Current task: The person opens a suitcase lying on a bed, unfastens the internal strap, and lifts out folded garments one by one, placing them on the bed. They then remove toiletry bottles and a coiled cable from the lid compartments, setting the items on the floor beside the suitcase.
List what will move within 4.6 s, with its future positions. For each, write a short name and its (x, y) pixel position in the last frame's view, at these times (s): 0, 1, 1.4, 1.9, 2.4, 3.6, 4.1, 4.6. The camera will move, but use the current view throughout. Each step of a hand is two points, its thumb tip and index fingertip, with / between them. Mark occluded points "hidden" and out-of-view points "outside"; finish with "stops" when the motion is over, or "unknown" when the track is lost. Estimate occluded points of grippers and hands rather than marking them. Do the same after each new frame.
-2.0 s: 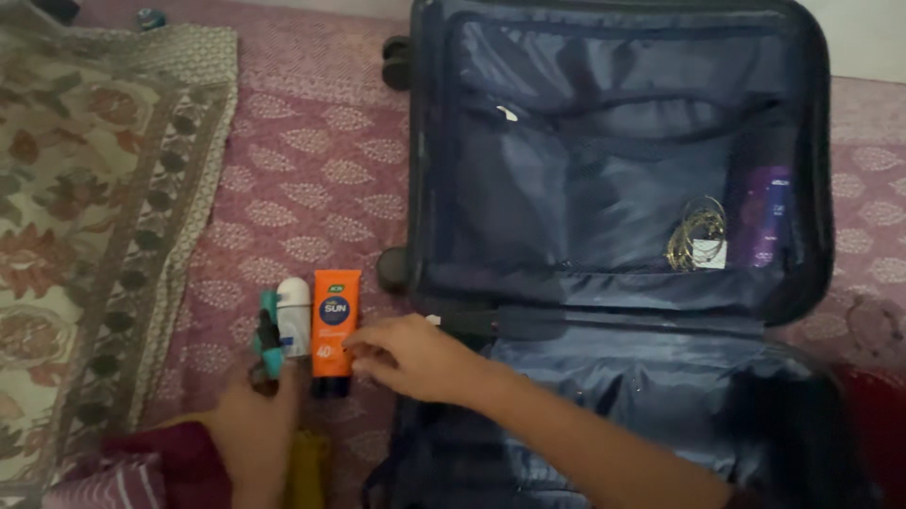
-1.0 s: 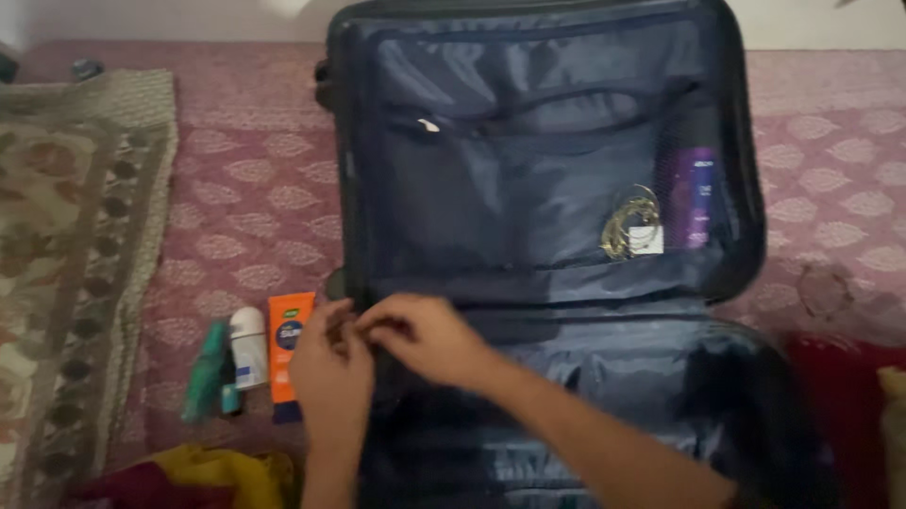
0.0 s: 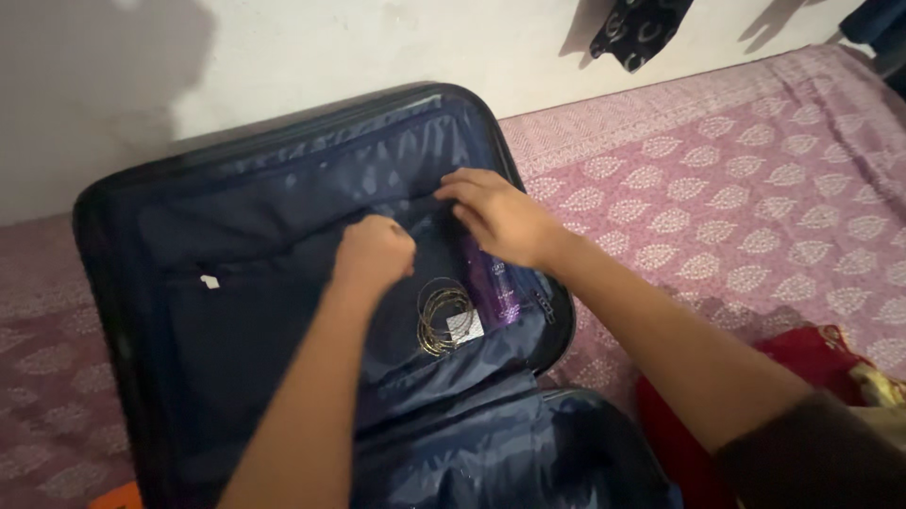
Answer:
purple spray can with black cap: (490, 271) (486, 271) (423, 199) (300, 218) (159, 384) outside outside outside
left hand: (402, 242)/(408, 250) (457, 227)/(448, 214) (394, 184)/(374, 159) (247, 203)/(228, 181) (109, 382)/(116, 361) outside outside (247, 501)/(164, 472)
right hand: (458, 214)/(443, 200) (467, 231)/(455, 222) (465, 221)/(460, 217) (444, 238)/(436, 227) (287, 395)/(281, 343) outside outside outside

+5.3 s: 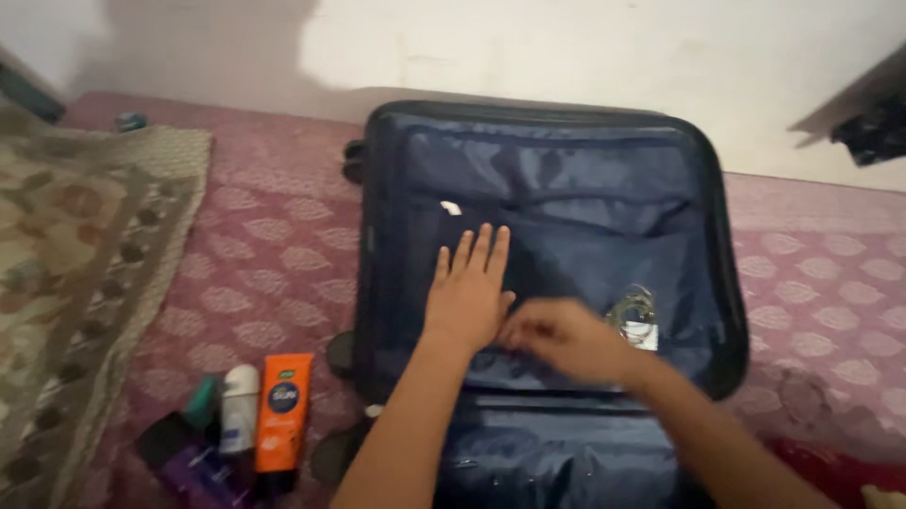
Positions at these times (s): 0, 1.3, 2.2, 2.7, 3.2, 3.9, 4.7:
bunch of gold bangles with white tag: (633, 320) (633, 320) (633, 320) (654, 333) (653, 330) (636, 329) (565, 236)
left hand: (509, 298)/(500, 229) (522, 370)/(490, 385) (581, 336)/(582, 370) (513, 359)/(560, 376) (564, 325)/(557, 338) (595, 320)/(575, 340) (549, 249)/(534, 236)
right hand: (513, 339)/(504, 337) (561, 294)/(567, 316) (590, 323)/(594, 333) (608, 334)/(615, 335) (614, 340)/(623, 333) (623, 349)/(635, 329) (565, 242)/(563, 251)

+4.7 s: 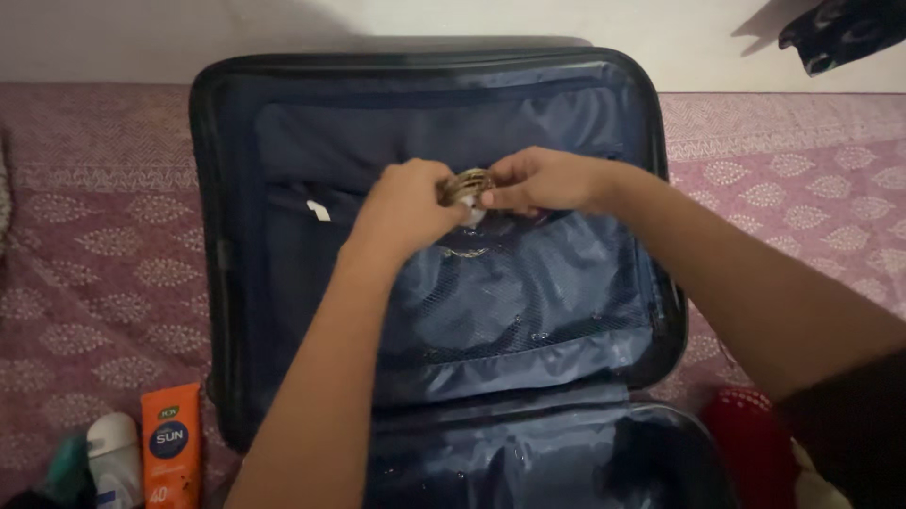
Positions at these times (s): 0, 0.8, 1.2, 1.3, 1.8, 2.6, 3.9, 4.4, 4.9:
bunch of gold bangles with white tag: (469, 206) (286, 259) (139, 436) (142, 449) (152, 460) (134, 463) stops
left hand: (464, 213)/(447, 198) (270, 255)/(270, 239) (119, 446)/(128, 427) (119, 460)/(128, 442) (133, 471)/(98, 461) (224, 410)/(170, 385) (408, 349)/(351, 307) stops
right hand: (481, 204)/(482, 213) (419, 303)/(402, 254) (431, 325)/(421, 276) (433, 323)/(421, 275) (432, 322)/(421, 274) (428, 320)/(416, 273) (639, 304)/(649, 282) (647, 256)/(646, 250) (640, 119)/(642, 113)

